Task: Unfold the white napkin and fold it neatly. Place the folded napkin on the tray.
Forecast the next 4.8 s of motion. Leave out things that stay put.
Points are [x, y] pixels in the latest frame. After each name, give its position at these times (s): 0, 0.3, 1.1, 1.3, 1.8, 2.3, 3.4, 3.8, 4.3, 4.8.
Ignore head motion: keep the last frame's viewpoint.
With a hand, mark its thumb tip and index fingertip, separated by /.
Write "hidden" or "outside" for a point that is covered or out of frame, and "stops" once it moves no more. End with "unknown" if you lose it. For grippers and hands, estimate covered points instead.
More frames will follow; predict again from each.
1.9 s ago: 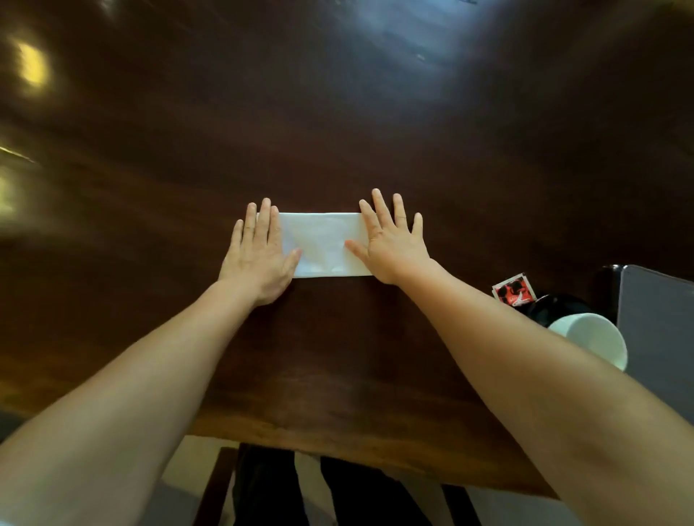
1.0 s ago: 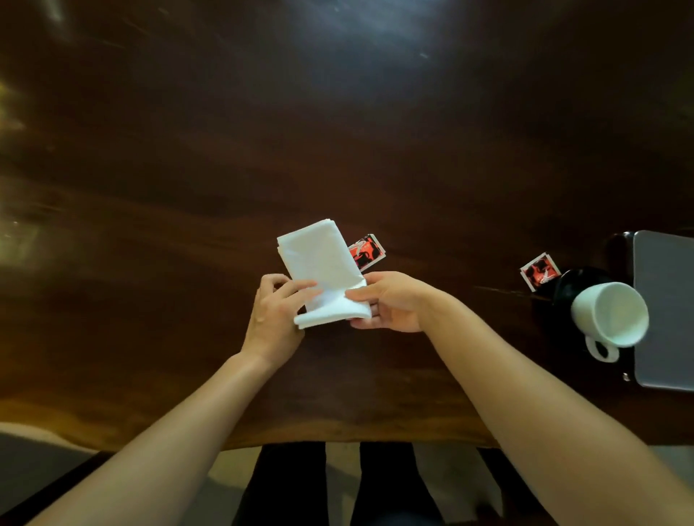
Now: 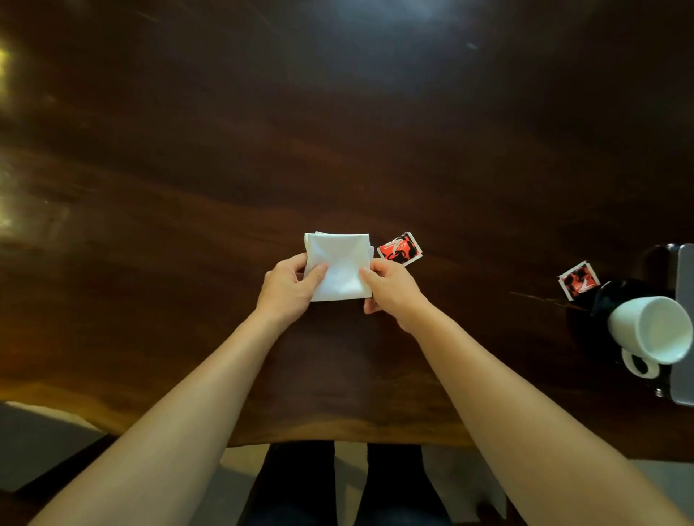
white cloth napkin: [338, 266] [344, 276] [342, 271] [342, 269] [345, 279] [340, 277] [504, 341] outside outside outside
left hand: [324, 261]/[326, 260] [328, 259]/[330, 278] [335, 278]/[339, 239] [337, 279]/[334, 236] [331, 260]/[329, 223] [308, 272]/[293, 268] [480, 343]/[466, 329] [689, 357]/[618, 376] outside outside
right hand: [361, 268]/[356, 273] [363, 266]/[358, 275] [334, 276]/[347, 241] [335, 279]/[354, 241] [352, 269]/[371, 229] [364, 286]/[384, 278] [528, 300]/[517, 300] outside outside outside

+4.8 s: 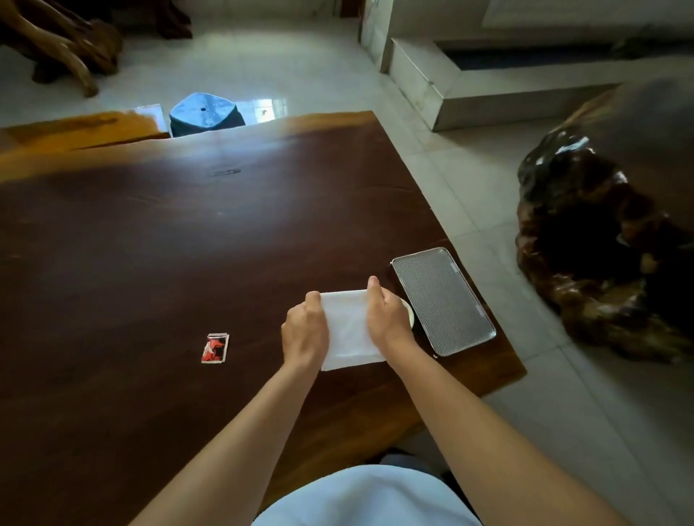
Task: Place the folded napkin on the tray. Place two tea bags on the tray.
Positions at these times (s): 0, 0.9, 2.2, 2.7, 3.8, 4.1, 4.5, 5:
white cloth napkin: [348, 329] [445, 281] [432, 273] [428, 270] stops
left hand: [309, 290]/[324, 320] [411, 250]/[431, 271] [430, 280]/[416, 273] [437, 279]/[417, 261] [431, 284]/[428, 279] [424, 276]/[422, 273] [386, 282]/[380, 277] [317, 326]/[308, 321]
right hand: [371, 276]/[359, 305] [459, 240]/[457, 263] [456, 272]/[448, 260] [447, 276]/[440, 262] [450, 279]/[445, 279] [442, 273]/[438, 274] [407, 276]/[409, 281] [357, 298]/[354, 298]

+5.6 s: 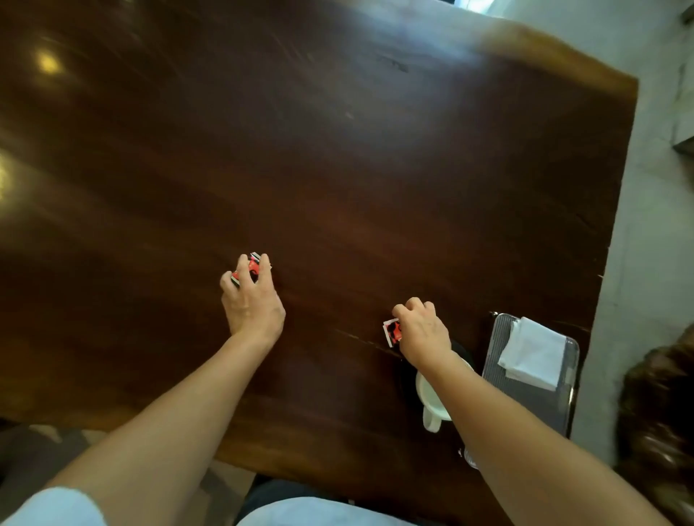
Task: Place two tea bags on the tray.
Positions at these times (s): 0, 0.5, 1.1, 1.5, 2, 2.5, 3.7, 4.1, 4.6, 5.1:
red and black tea bag: [250, 269] [260, 277] [330, 340] [401, 392] [502, 464] [572, 488] [550, 447] [518, 425] [501, 417] [499, 415]
red and black tea bag: [394, 332] [381, 334] [352, 340] [411, 398] [510, 475] [575, 501] [609, 480] [572, 463] [538, 433] [530, 430]
left hand: [271, 295]/[260, 260] [253, 292]/[258, 265] [332, 355]/[345, 340] [413, 407]/[422, 398] [533, 492]/[520, 474] [589, 519]/[570, 484] [563, 463]/[558, 440] [530, 442]/[526, 445] [517, 447]/[501, 435] [503, 430]/[515, 402]
right hand: [409, 330]/[397, 312] [395, 329]/[390, 314] [354, 353]/[352, 353] [418, 413]/[423, 394] [525, 487]/[518, 477] [594, 506]/[591, 503] [650, 482]/[630, 481] [598, 463]/[585, 463] [554, 424]/[552, 426] [539, 450]/[537, 419]

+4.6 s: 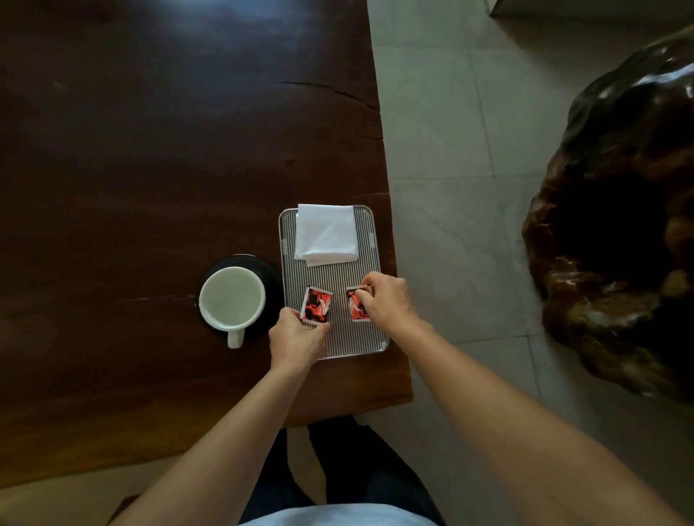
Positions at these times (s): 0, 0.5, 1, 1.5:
left hand: [328, 323]/[308, 320] [314, 315]/[320, 286] [320, 316]/[324, 283] [320, 316]/[322, 283]
right hand: [357, 287]/[361, 291] [364, 318]/[354, 292] stops

